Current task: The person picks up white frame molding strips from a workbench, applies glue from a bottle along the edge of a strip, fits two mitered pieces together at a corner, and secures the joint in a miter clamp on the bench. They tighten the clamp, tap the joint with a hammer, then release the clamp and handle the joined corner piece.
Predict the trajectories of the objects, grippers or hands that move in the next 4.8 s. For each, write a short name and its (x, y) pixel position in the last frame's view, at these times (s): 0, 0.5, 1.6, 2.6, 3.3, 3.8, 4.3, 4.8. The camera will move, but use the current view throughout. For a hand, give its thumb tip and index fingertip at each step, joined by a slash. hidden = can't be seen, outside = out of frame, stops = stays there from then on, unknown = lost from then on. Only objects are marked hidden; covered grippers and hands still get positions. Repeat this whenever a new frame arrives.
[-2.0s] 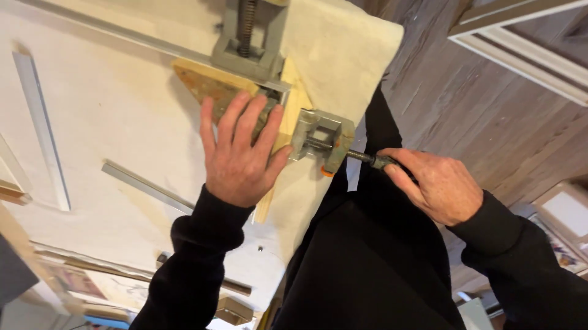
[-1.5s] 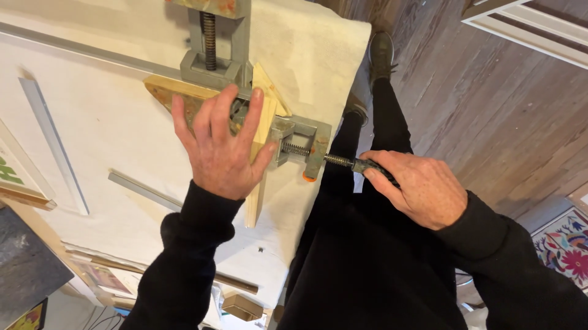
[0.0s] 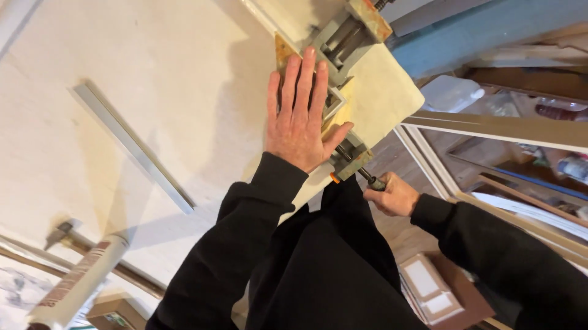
paint-stained triangular block: (287, 60) (315, 108) stops
short white molding strip: (333, 108) (283, 167) stops
dark clamp screw handle: (378, 185) (375, 201) (381, 186) (363, 235) stops
dark clamp screw handle: hidden outside outside (431, 18) stops
small cluster of metal nails: (218, 240) (218, 240) (218, 240) (225, 240) (239, 324) outside outside outside
left hand: (352, 120)/(318, 60) (364, 195)/(334, 183) (388, 166)/(400, 180) (228, 241)/(224, 248) (246, 323)/(240, 313) outside outside outside
right hand: (367, 192)/(384, 202) (441, 75)/(442, 49) (424, 21)/(417, 8) (383, 199)/(361, 189) (246, 318)/(241, 311) outside outside outside

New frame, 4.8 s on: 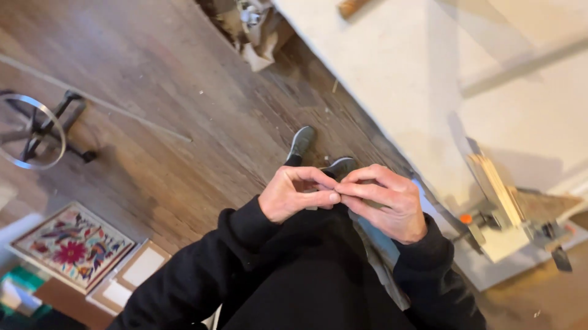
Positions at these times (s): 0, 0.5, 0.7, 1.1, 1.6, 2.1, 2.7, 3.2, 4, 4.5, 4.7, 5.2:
wooden-handled hammer: (354, 6) (354, 6) (354, 6) (354, 6) (354, 6) (354, 6) (354, 6) outside outside outside outside (567, 224)
small cluster of metal nails: (336, 190) (391, 201) (400, 205) (412, 203) (427, 187) (419, 150) (412, 116) stops
tiny single metal nail: hidden hidden hidden hidden (462, 202) (461, 181) (406, 137) (305, 124) (384, 173) (535, 251) (543, 244) (526, 229)
left hand: (330, 194)/(336, 186) (383, 203)/(387, 199) (397, 206)/(399, 203) (410, 205)/(408, 204) (423, 183)/(424, 182) (401, 119)/(414, 111) (401, 132)/(406, 129) (302, 125)/(301, 122) (380, 170)/(382, 166) (524, 252)/(533, 250) (533, 245)/(543, 242) (525, 234)/(532, 233)
right hand: (344, 195)/(341, 183) (395, 208)/(405, 196) (405, 211)/(415, 200) (416, 209)/(427, 201) (458, 208)/(456, 205) (467, 188)/(463, 186) (411, 143)/(407, 143) outside/(372, 12) outside (539, 268)/(551, 274) (529, 245)/(537, 248) (521, 232)/(537, 228)

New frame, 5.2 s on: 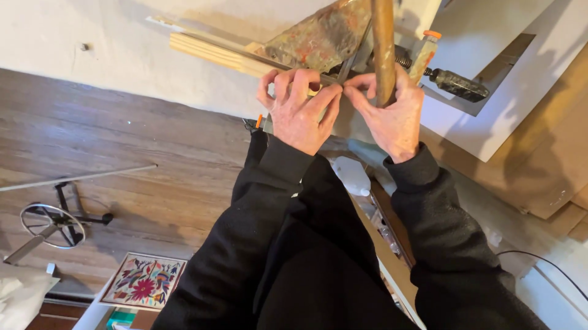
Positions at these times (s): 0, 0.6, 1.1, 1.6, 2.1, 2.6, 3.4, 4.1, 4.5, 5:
wooden-handled hammer: (384, 41) (383, 53) (377, 54) (378, 55) (378, 55) (413, 147) (385, 153) (371, 138) stops
right hand: (348, 92)/(366, 72) (351, 86)/(368, 67) (351, 81)/(370, 79) (351, 79)/(368, 75) (354, 81)/(372, 77) (404, 188)/(406, 169) (383, 197)/(392, 174) (375, 182)/(385, 156) stops

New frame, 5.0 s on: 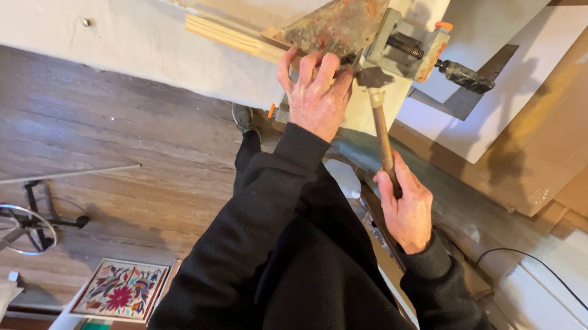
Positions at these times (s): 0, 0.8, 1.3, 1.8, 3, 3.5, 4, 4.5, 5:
wooden-handled hammer: (380, 126) (455, 173) (412, 162) (396, 128) (428, 129) (404, 130) (437, 125) (402, 129) (434, 128)
left hand: (350, 78)/(347, 75) (345, 88)/(350, 54) (345, 88)/(362, 15) (358, 77)/(376, 3) stops
right hand: (385, 173)/(396, 147) (429, 221)/(430, 200) (405, 221)/(416, 199) (396, 184)/(408, 167) (404, 180)/(415, 162) (401, 182)/(410, 165) (406, 177)/(414, 169) (404, 180)/(414, 165) (405, 177)/(418, 160)

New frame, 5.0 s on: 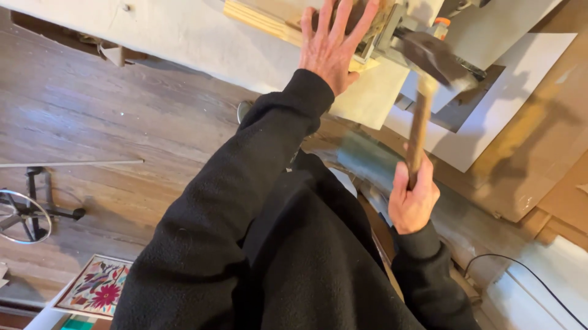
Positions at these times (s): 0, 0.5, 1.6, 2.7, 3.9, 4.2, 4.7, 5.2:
wooden-handled hammer: (421, 112) (436, 92) outside hidden outside stops
dark clamp screw handle: hidden hidden (293, 137) (295, 142) (296, 146) (295, 147) (301, 147) (296, 153)
dark clamp screw handle: (469, 70) (469, 70) (469, 70) (453, 66) (458, 75) (467, 65) (468, 68) (473, 64)
left hand: (355, 68)/outside (356, 70)/outside (165, 139)/(163, 153) (312, 142)/(299, 147) (302, 157)/(289, 148) (282, 149)/(293, 160) (289, 150)/(297, 155) (284, 155)/(295, 161)
right hand: (395, 158)/(406, 143) (419, 155)/(420, 142) (13, 5)/outside (424, 81)/(432, 83) (471, 61)/(448, 93) (463, 71)/(454, 72) (471, 67)/(464, 70) (468, 79)/(470, 66)

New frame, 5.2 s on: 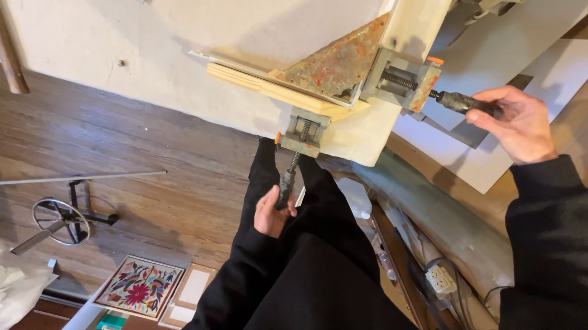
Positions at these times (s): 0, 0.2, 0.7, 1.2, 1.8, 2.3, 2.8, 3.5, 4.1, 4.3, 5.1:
paint-stained triangular block: (340, 64) (340, 64) (340, 64) (340, 64) (340, 64) (343, 43) (294, 5) (294, 5) (294, 5) (294, 5) hidden
short white molding strip: (271, 79) (271, 79) (271, 79) (271, 79) (271, 79) (271, 79) (268, 78) (251, 51) hidden hidden hidden
long white molding strip: (386, 18) (386, 18) (386, 18) (386, 18) (386, 18) (386, 18) (383, 1) outside hidden hidden hidden
left hand: (276, 187)/(289, 192) (280, 184)/(294, 194) (293, 195)/(281, 190) (285, 191)/(291, 204) (319, 109)/(286, 56) (335, 76)/(316, 10) (314, 69)/(297, 42) (286, 76)/(279, 36) unknown
right hand: (471, 113)/(475, 98) (464, 114)/(484, 113) (484, 90)/(466, 112) (480, 108)/(473, 100) (496, 111)/(500, 92) (488, 74)/(495, 52) (389, 6)/outside outside unknown

